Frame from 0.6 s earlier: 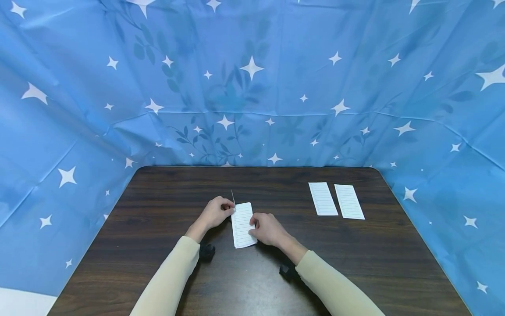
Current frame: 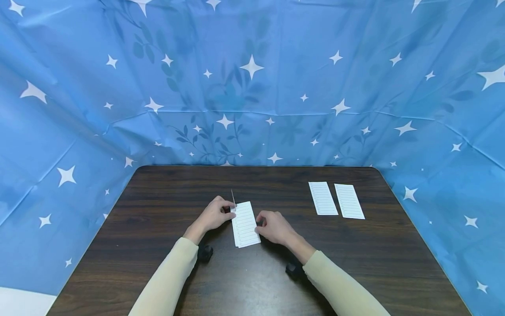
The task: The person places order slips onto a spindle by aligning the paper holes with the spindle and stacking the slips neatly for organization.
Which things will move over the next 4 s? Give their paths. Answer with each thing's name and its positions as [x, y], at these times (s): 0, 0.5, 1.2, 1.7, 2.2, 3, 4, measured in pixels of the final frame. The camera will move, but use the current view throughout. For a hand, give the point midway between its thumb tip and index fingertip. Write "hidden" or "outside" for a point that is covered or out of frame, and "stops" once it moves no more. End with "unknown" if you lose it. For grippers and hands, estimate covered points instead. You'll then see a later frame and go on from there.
right hand: [259, 227] [267, 222] [273, 215] [278, 212] [284, 207] [294, 199] [316, 194]

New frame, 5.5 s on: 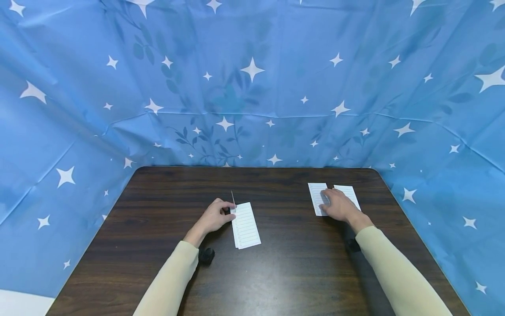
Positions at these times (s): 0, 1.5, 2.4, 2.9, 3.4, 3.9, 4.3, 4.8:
white lined order slip: [320, 199] [315, 199] [310, 201] [305, 202] [300, 202] [294, 201] [290, 202] [284, 201]
right hand: [327, 199] [321, 195] [315, 197] [311, 198] [305, 199] [299, 199] [295, 200] [290, 200]

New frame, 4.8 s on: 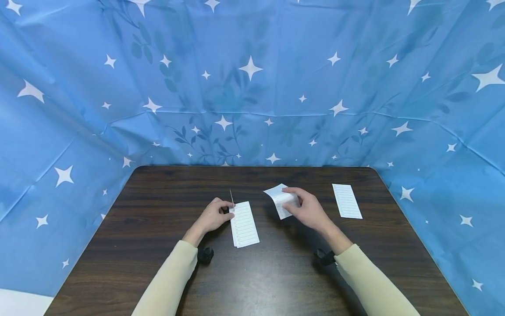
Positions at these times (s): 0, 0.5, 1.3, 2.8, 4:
white lined order slip: [281, 200] [276, 200] [268, 200] [253, 195] [247, 196]
left hand: [237, 211] [237, 211] [233, 208] [236, 181] [235, 180]
right hand: [288, 199] [283, 200] [274, 200] [258, 196] [253, 196]

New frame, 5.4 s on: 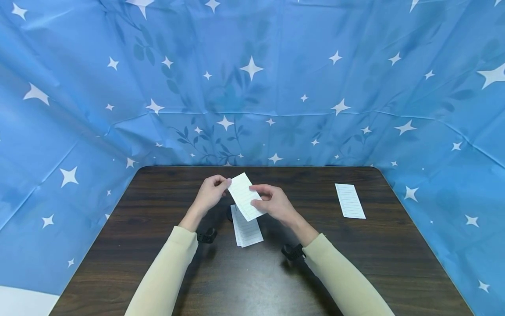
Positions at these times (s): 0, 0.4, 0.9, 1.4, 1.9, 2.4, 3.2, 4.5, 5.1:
white lined order slip: [246, 197] [246, 198] [247, 204] [248, 210] [247, 215] [246, 218] [246, 219] [250, 217] [251, 215]
left hand: [233, 183] [234, 185] [234, 192] [235, 197] [236, 201] [236, 204] [235, 207] stops
right hand: [254, 197] [254, 199] [254, 204] [254, 210] [253, 214] [254, 217] [254, 218] [259, 220] [264, 219]

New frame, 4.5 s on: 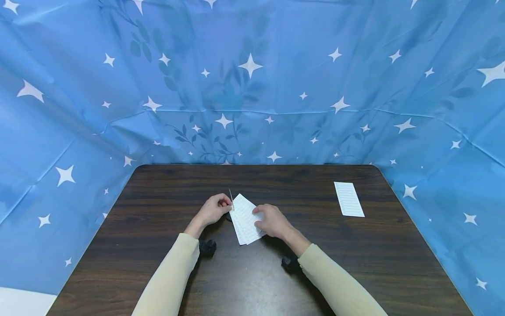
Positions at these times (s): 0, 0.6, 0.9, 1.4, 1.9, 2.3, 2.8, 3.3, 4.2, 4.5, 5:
right hand: [258, 219] [263, 218] [268, 218] [277, 215] [281, 213] [286, 210] [295, 205] [309, 202] [330, 195] [337, 193] [348, 193]

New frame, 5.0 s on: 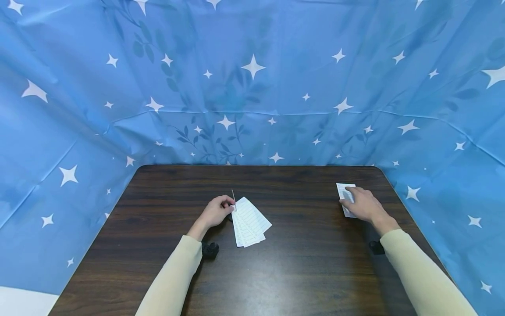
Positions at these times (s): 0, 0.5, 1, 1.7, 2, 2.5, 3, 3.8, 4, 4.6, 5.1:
white lined order slip: [346, 197] [346, 197] [347, 201] [345, 202] [343, 203] [337, 202] [330, 203] [319, 209] [316, 210] [308, 212] [301, 214]
right hand: [350, 194] [357, 198] [357, 200] [354, 198] [352, 196] [347, 196] [339, 195] [325, 195] [321, 195] [313, 199] [305, 200]

